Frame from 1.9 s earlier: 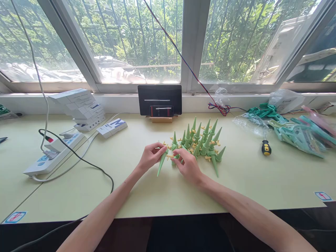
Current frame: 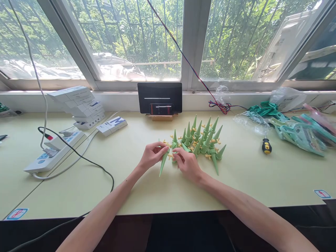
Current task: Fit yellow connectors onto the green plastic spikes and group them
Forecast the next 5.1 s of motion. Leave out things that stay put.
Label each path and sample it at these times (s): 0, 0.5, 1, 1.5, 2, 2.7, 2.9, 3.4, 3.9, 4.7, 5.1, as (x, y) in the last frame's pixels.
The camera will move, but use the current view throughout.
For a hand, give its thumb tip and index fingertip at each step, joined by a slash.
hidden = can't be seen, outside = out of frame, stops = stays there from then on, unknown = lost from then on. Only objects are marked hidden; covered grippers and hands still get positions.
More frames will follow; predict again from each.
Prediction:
left hand: (170, 148)/(167, 151) (169, 147)/(168, 151) (169, 148)/(168, 151) (169, 147)/(167, 150) (168, 146)/(167, 150) (169, 148)/(168, 151) (169, 147)/(167, 150) (169, 148)/(167, 151) (169, 148)/(168, 150) (173, 156)/(173, 148) (174, 158)/(176, 148)
right hand: (175, 154)/(171, 154) (173, 157)/(170, 153) (174, 156)/(171, 157) (173, 156)/(172, 158) (173, 156)/(173, 157) (174, 154)/(177, 163) (173, 155)/(174, 160) (173, 154)/(176, 163) (172, 155)/(175, 160) (175, 151)/(178, 164) (175, 151)/(178, 164)

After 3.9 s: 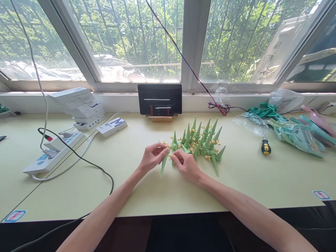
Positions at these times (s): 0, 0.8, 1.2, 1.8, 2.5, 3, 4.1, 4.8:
green plastic spike with yellow connector: (164, 162) (167, 160) (168, 159) (167, 158) (167, 158) (168, 158) stops
left hand: (169, 150)/(168, 151) (173, 157)/(173, 149) (174, 159)/(176, 149) (172, 158)/(175, 149) (171, 157)/(175, 146) (172, 157)/(176, 147) stops
right hand: (172, 156)/(175, 161) (175, 152)/(178, 165) (175, 152)/(178, 165) (175, 154)/(178, 162) (174, 154)/(176, 160) (176, 153)/(180, 162) (177, 152)/(181, 161) (178, 150)/(181, 162)

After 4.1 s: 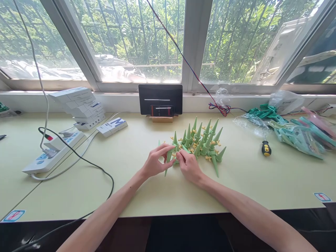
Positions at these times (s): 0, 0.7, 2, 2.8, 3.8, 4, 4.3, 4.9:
left hand: (173, 159)/(176, 149) (175, 159)/(178, 149) (168, 149)/(172, 145) (170, 150)/(171, 148) (175, 158)/(175, 149) stops
right hand: (177, 153)/(181, 162) (178, 151)/(182, 162) (176, 156)/(174, 164) (175, 155)/(175, 159) (177, 153)/(179, 159) (178, 152)/(181, 161) stops

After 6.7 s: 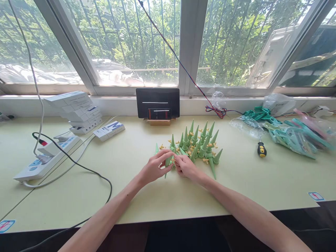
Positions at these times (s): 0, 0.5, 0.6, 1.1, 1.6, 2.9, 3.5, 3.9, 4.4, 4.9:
green plastic spike with yellow connector: (167, 162) (167, 163) (168, 162) (168, 165) (159, 158) (167, 160) (168, 164) stops
left hand: (171, 163)/(176, 157) (171, 163)/(176, 157) (171, 163)/(176, 157) (171, 160)/(174, 153) (162, 147)/(165, 146) (166, 152)/(166, 150) (168, 154)/(170, 152) (162, 148)/(163, 150) (161, 147)/(161, 150) (160, 147)/(162, 153)
right hand: (172, 154)/(181, 164) (172, 153)/(181, 164) (172, 153)/(181, 164) (173, 151)/(181, 163) (174, 152)/(177, 168) (162, 179)/(175, 183) (170, 167)/(170, 167) (172, 169)/(170, 161) (171, 164)/(169, 158) (175, 155)/(171, 157)

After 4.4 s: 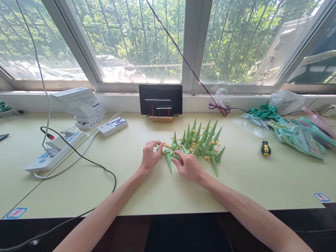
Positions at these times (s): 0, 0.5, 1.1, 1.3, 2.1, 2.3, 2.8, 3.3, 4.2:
green plastic spike with yellow connector: (169, 160) (169, 160) (169, 160) (169, 160) (168, 155) (168, 156) (167, 156) (175, 155) (198, 149)
green plastic spike with yellow connector: (176, 157) (176, 160) (173, 165) (173, 165) (178, 153) stops
left hand: (163, 144)/(163, 146) (162, 144)/(163, 149) (173, 157)/(172, 154) (172, 158)/(174, 153) (154, 141)/(156, 140) (156, 141)/(157, 141) (149, 137)/(151, 141) (147, 136)/(149, 140) (154, 137)/(155, 141)
right hand: (173, 160)/(171, 154) (177, 151)/(173, 154) (174, 154)/(169, 155) (174, 153)/(169, 155) (167, 169)/(166, 163) (171, 168)/(167, 165) (173, 169)/(171, 172) (187, 160)/(185, 164) (209, 148)/(212, 152)

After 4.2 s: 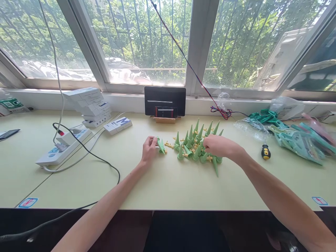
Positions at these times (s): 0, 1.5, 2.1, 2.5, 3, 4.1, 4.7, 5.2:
green plastic spike with yellow connector: (160, 146) (159, 148) (160, 149) (161, 149) (163, 153) (167, 161) (173, 162) (175, 151)
green plastic spike with yellow connector: (162, 147) (161, 153) (159, 156) (158, 156) (159, 158) (168, 163) (174, 165) (175, 160)
left hand: (157, 137)/(158, 141) (159, 138)/(158, 143) (160, 139)/(159, 143) (162, 139)/(161, 144) (166, 143)/(165, 147) (171, 149)/(168, 154) (176, 151)/(174, 152) (174, 141)/(172, 144)
right hand: (210, 149)/(213, 153) (168, 150)/(165, 147) (166, 154)/(164, 147) (168, 158)/(165, 148) (171, 166)/(165, 153) (179, 186)/(170, 167) (187, 185)/(177, 166) (188, 175)/(180, 162)

